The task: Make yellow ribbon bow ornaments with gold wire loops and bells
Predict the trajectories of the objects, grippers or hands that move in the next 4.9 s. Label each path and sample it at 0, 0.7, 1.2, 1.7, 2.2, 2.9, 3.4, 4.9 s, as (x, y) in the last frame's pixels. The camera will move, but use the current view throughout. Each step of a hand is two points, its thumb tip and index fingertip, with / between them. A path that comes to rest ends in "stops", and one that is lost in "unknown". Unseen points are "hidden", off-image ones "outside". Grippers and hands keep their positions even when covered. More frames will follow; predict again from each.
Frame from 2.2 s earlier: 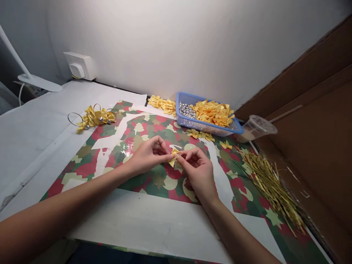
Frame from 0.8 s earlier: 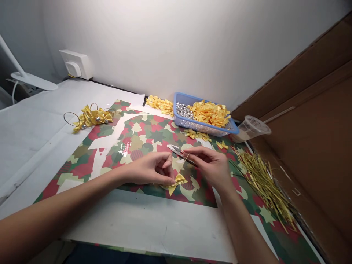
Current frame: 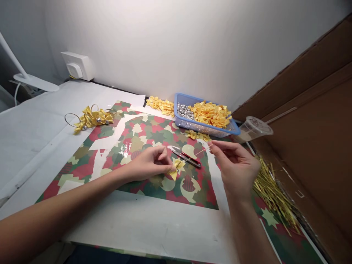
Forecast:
yellow ribbon bow with gold loop and bell: (177, 168) (176, 153) (177, 154) (178, 156) stops
thin gold wire strand: (202, 150) (202, 162) (199, 162) (195, 162) (195, 162) (197, 164) (197, 164) (197, 161)
left hand: (177, 169)/(157, 160) (175, 154)/(154, 153) (177, 157)/(177, 152) (177, 157)/(179, 151) (178, 157)/(170, 154) (180, 161)/(174, 158) (179, 162)/(175, 159) (178, 160)/(177, 154)
right hand: (211, 144)/(212, 143) (200, 153)/(201, 154) (196, 154)/(198, 155) (194, 156)/(196, 156) (193, 155)/(195, 155) (191, 154)/(192, 153) (189, 153)/(191, 155) (196, 154)/(196, 157)

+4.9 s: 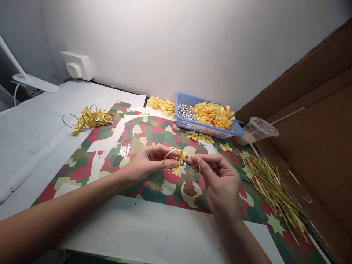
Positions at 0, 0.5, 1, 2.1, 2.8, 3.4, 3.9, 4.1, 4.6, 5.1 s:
yellow ribbon bow with gold loop and bell: (180, 160) (181, 160) (180, 161) (176, 161) (177, 163) (179, 164) (178, 166) (178, 167) (178, 170) (176, 173)
thin gold wire strand: (199, 165) (194, 169) (201, 171) (185, 171) (186, 176) (187, 174) (186, 175) (187, 175) (188, 179) (187, 182)
left hand: (179, 164)/(178, 157) (179, 165)/(180, 158) (180, 165)/(167, 158) (171, 162)/(160, 168) (171, 164)/(159, 173) (171, 165)/(165, 176) (177, 169)/(173, 162) (178, 173)/(178, 161) (176, 170)/(180, 172) (174, 174)/(178, 173)
right hand: (197, 158)/(198, 160) (190, 165)/(186, 164) (193, 164)/(191, 164) (183, 164)/(179, 162) (182, 166)/(180, 167) (184, 167)/(181, 167) (183, 165)/(181, 168) (183, 166)/(181, 168) (182, 167)/(180, 171) (180, 170)/(180, 173)

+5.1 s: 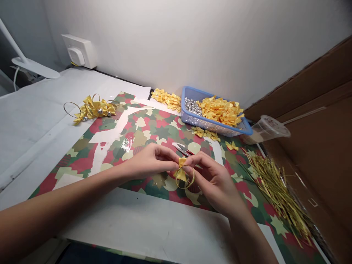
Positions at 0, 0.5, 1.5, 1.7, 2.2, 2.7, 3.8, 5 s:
yellow ribbon bow with gold loop and bell: (181, 169) (182, 169) (180, 170) (178, 170) (182, 162) stops
thin gold wire strand: (193, 178) (191, 178) (188, 177) (187, 176) (205, 170) (208, 169) (184, 165) (185, 162)
left hand: (179, 169)/(182, 168) (181, 168)/(187, 165) (184, 172)/(188, 172) (183, 171)/(186, 173) (185, 166)/(180, 163) (186, 166)/(180, 162) (181, 167)/(179, 162) (182, 165)/(179, 163)
right hand: (185, 166)/(184, 169) (186, 165)/(185, 168) (183, 165)/(183, 171) (183, 166)/(183, 170) (196, 161)/(193, 164) (199, 160)/(196, 162) (186, 160)/(183, 161) (184, 158)/(184, 163)

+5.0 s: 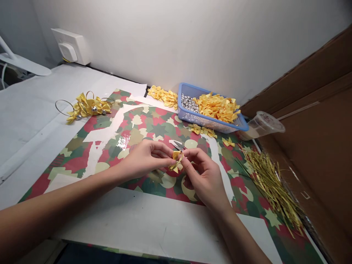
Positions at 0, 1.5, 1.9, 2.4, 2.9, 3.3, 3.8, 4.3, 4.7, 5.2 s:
thin gold wire strand: (180, 159) (183, 164) (182, 164) (180, 164) (178, 155) (179, 166) (189, 166) (188, 156) (186, 155) (186, 158)
left hand: (177, 163)/(175, 161) (177, 167)/(178, 161) (176, 165)/(178, 162) (177, 162)/(175, 164) (174, 157)/(172, 156) (178, 158)/(170, 156) (179, 160)/(170, 157) (180, 157)/(167, 150) (179, 157)/(177, 153) (181, 159)/(179, 153)
right hand: (180, 156)/(180, 160) (177, 158)/(177, 163) (178, 158)/(177, 163) (179, 158)/(177, 162) (182, 156)/(181, 161) (186, 165)/(187, 172) (196, 165)/(196, 170) (196, 159)/(190, 161) (195, 159)/(189, 164) (194, 160)/(188, 167)

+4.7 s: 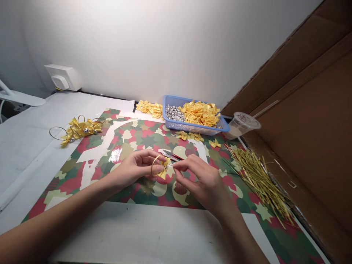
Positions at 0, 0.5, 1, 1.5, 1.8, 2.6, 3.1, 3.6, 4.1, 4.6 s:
left hand: (164, 168)/(164, 164) (166, 169)/(166, 164) (166, 170)/(167, 166) (165, 172)/(167, 166) (166, 173)/(165, 168) (167, 177)/(166, 170) (167, 175)/(166, 170) (165, 170)/(166, 166) stops

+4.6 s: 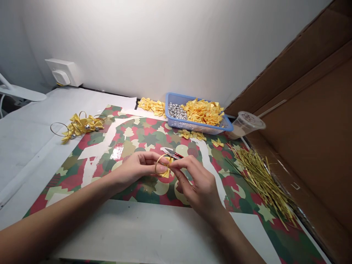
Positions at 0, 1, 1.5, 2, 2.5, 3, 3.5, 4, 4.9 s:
yellow ribbon bow with gold loop and bell: (167, 167) (165, 169) (166, 177) (166, 177) (168, 177) (166, 174) (164, 175) (162, 169) (165, 161)
thin gold wire strand: hidden hidden (169, 173) (190, 174) (196, 169) (186, 183) (167, 170) (173, 165) (174, 164)
left hand: (167, 168)/(168, 165) (163, 170)/(167, 171) (167, 177)/(170, 178) (165, 177)/(166, 174) (164, 178)/(170, 181) (166, 175)/(160, 174) (165, 174)/(152, 176) (163, 169)/(149, 172) (168, 164)/(165, 158)
right hand: (176, 167)/(171, 172) (171, 169)/(165, 171) (174, 172)/(171, 176) (209, 165)/(211, 167) (209, 165)/(210, 166) (202, 174)/(205, 176) (174, 172)/(168, 173) (179, 164)/(170, 161) (181, 164)/(181, 170)

